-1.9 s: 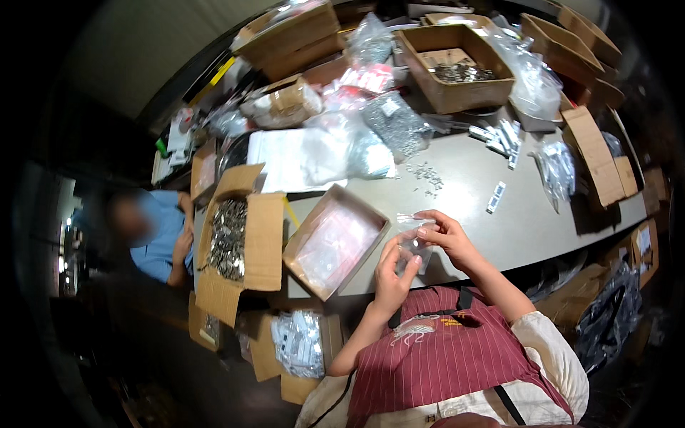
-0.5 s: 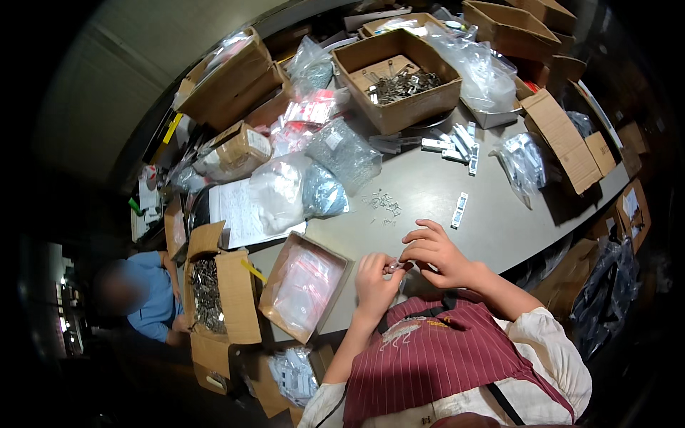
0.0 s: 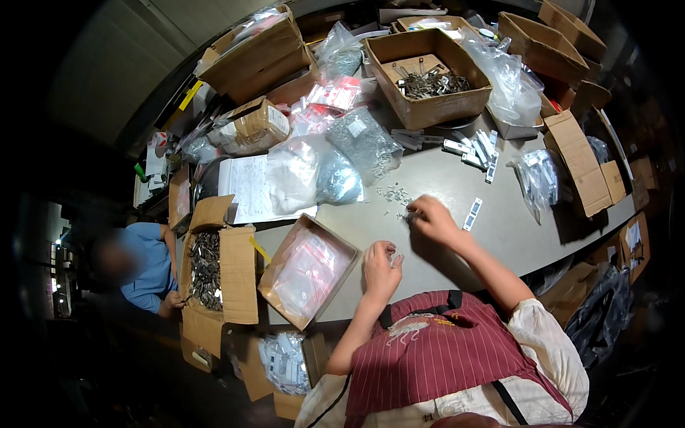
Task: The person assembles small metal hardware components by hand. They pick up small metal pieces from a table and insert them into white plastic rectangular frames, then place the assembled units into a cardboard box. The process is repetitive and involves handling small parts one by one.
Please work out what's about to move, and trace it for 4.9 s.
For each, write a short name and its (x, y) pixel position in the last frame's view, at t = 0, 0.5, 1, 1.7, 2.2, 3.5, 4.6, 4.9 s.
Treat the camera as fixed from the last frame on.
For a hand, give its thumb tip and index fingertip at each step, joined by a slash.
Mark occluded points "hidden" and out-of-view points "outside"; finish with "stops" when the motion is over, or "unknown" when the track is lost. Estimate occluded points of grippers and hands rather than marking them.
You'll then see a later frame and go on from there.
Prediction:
small clear zip bag: (394, 258) (397, 265) (403, 267) (414, 254) (414, 256) (418, 256) (453, 242) (459, 236)
white rectangular plastic frame: hidden hidden hidden hidden hidden (494, 177) (467, 214) (464, 213)
pinch of small screws: (409, 215) (426, 217) (414, 233) (433, 230) (435, 241) hidden hidden hidden
left hand: (400, 258)/(392, 249) (404, 265)/(399, 255) (409, 266)/(406, 257) (420, 259)/(417, 248) (420, 259)/(418, 249) (424, 256)/(421, 249) (450, 244)/(454, 233) (458, 238)/(457, 226)
right hand: (415, 223)/(411, 211) (434, 220)/(425, 213) (420, 239)/(413, 232) (436, 236)/(430, 230) (436, 245)/(441, 241) (497, 189)/(501, 181) (481, 215)/(483, 201) (472, 214)/(474, 198)

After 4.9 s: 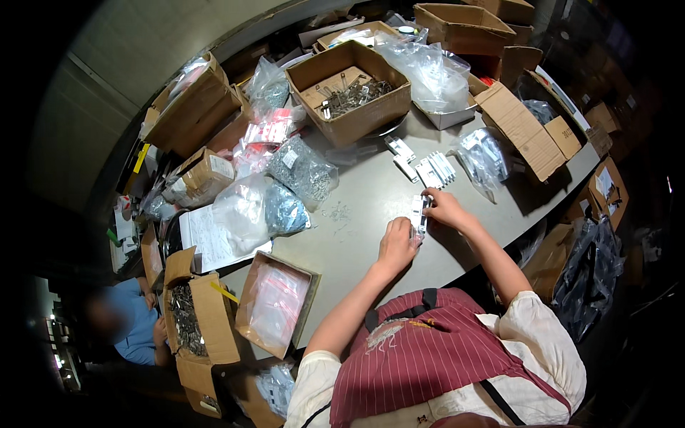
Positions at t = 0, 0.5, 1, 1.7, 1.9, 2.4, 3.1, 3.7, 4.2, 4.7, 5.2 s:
small clear zip bag: (414, 236) (417, 223) (407, 238) (402, 284) (407, 289) (406, 290) (403, 290) (398, 283) (389, 268) (375, 275) (355, 294)
white rectangular plastic frame: (424, 215) (421, 210) (418, 226) (405, 244) (406, 246) (405, 271) (403, 289) hidden hidden hidden hidden
white rectangular plastic frame: (416, 213) (417, 209) (414, 224) (402, 238) (400, 241) (400, 268) (397, 288) hidden hidden hidden hidden
left hand: (414, 238)/(410, 228) (412, 224)/(407, 218) (410, 240)/(405, 232) (421, 260)/(423, 262) (425, 265)/(427, 268) (422, 274)/(423, 273) (416, 284)/(424, 260) (402, 278)/(407, 260) (374, 261)/(374, 258) (371, 269)/(369, 269) (337, 290)/(336, 288)
right hand: (424, 211)/(424, 195) (421, 208)/(416, 193) (419, 213)/(419, 209) (416, 229)/(407, 217) (406, 227)/(399, 220) (411, 251)/(402, 242) (416, 276)/(405, 265) (403, 266)/(399, 259) (396, 259)/(398, 250) (386, 270)/(385, 264) (377, 287)/(378, 280)

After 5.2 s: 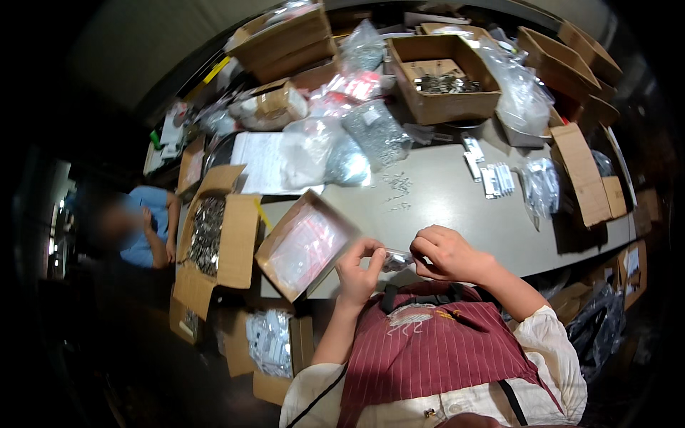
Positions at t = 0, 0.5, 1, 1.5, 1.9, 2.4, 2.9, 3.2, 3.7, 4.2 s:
small clear zip bag: hidden hidden (329, 241) (341, 233) (347, 294) (396, 273) (405, 258) (404, 247) (401, 241) (400, 241)
pinch of small screws: hidden hidden hidden hidden hidden hidden hidden hidden (403, 202) (410, 219)
left hand: (379, 251)/(378, 249) (257, 339)/(260, 330) (273, 347)/(269, 344) (266, 352)/(261, 350) (336, 288)/(330, 280) (381, 262)/(381, 261) (404, 248)/(395, 244) (401, 246)/(399, 231) stops
right hand: (418, 261)/(422, 253) (325, 253)/(322, 237) (329, 241)/(324, 233) (348, 227)/(335, 221) (360, 285)/(330, 258) (398, 272)/(387, 246) (426, 253)/(415, 231) (429, 262)/(411, 248) (409, 207)/(409, 203) (414, 224)/(412, 218)

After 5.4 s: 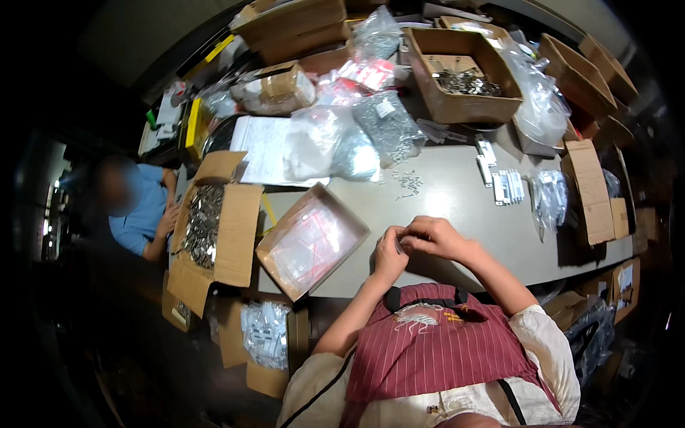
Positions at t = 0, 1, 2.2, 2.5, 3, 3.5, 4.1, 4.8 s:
small clear zip bag: (401, 245) (402, 243) (421, 271) (429, 271) (430, 274) (428, 263) (438, 242) (409, 260)
pair of white plastic frames: (501, 188) (491, 191) (445, 228) (440, 219) (442, 243) (436, 267) hidden hidden
left hand: (409, 243)/(403, 232) (408, 243)/(405, 234) (442, 255)/(443, 249) (437, 238)/(448, 233) (442, 243)/(451, 235) (436, 257)/(447, 236) (427, 234)/(430, 228) (413, 249)/(412, 248)
right hand: (413, 241)/(408, 232) (487, 211)/(490, 195) (446, 228)/(441, 213) (440, 205)/(429, 192) (438, 219)/(432, 212) (443, 247)/(443, 241) (449, 237)/(453, 231) (425, 254)/(429, 246)

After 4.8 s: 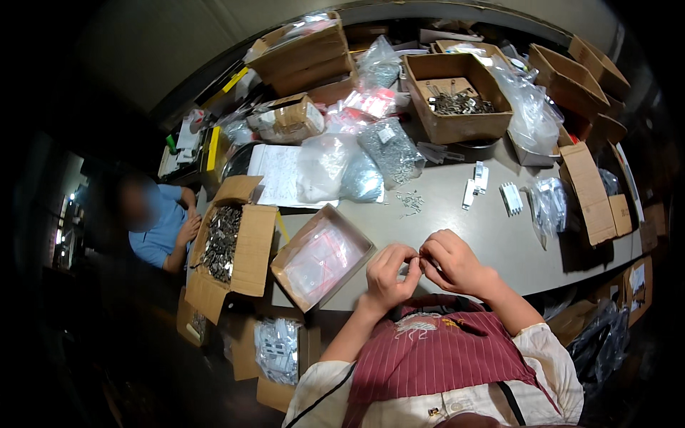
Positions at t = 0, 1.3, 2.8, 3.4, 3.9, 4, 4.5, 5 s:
small clear zip bag: (409, 269) (312, 329) (319, 319) (303, 323) (273, 347) hidden hidden hidden
small clear zip bag: hidden hidden hidden hidden hidden hidden (328, 273) (382, 281)
left hand: (413, 259)/(412, 258) (301, 327)/(303, 321) (310, 312)/(308, 311) (293, 318)/(292, 315) (284, 344)/(284, 345) (304, 345)/(305, 345) (324, 311)/(306, 293) (368, 283)/(363, 277)
right hand: (424, 263)/(427, 255) (318, 323)/(317, 323) (326, 313)/(322, 305) (325, 324)/(316, 309) (341, 251)/(343, 234) (344, 248)/(344, 238) (337, 273)/(340, 267) (394, 272)/(395, 262)

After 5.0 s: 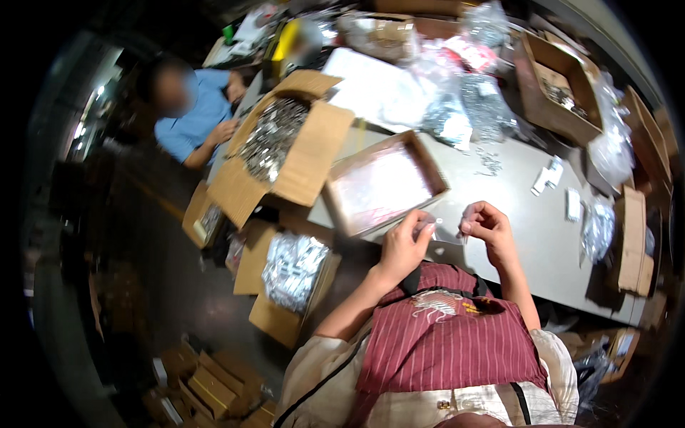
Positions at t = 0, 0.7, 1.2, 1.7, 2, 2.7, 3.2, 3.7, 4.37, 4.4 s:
small clear zip bag: (447, 231) (486, 241) (493, 241) (487, 218) (470, 213) (468, 224) (470, 221) (469, 222) (481, 219) (481, 218)
pinch of small screws: hidden hidden hidden hidden (489, 174) (501, 196) (502, 201) (503, 200) (494, 206) (494, 207)
left hand: (433, 227)/(428, 219) (479, 238)/(482, 232) (498, 226)/(492, 222) (484, 219)/(489, 202) (471, 226)/(475, 202) (473, 232)/(477, 210) (474, 232)/(477, 209) (473, 231)/(475, 210) (488, 228)/(486, 200) (489, 228)/(486, 199)
right hand: (464, 226)/(466, 216) (491, 237)/(494, 222) (499, 237)/(497, 223) (501, 246)/(488, 223) (497, 197)/(491, 181) (507, 194)/(503, 195) (523, 193)/(505, 195) (504, 205)/(508, 202) (511, 197)/(499, 198) (513, 196)/(498, 197)

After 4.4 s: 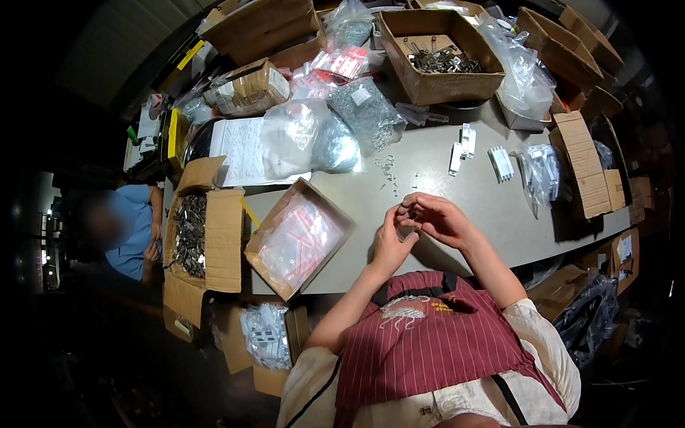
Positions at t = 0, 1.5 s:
stack of white plastic frames: (501, 164) (482, 180)
right hand: (421, 196)/(407, 204) (482, 183)/(491, 170)

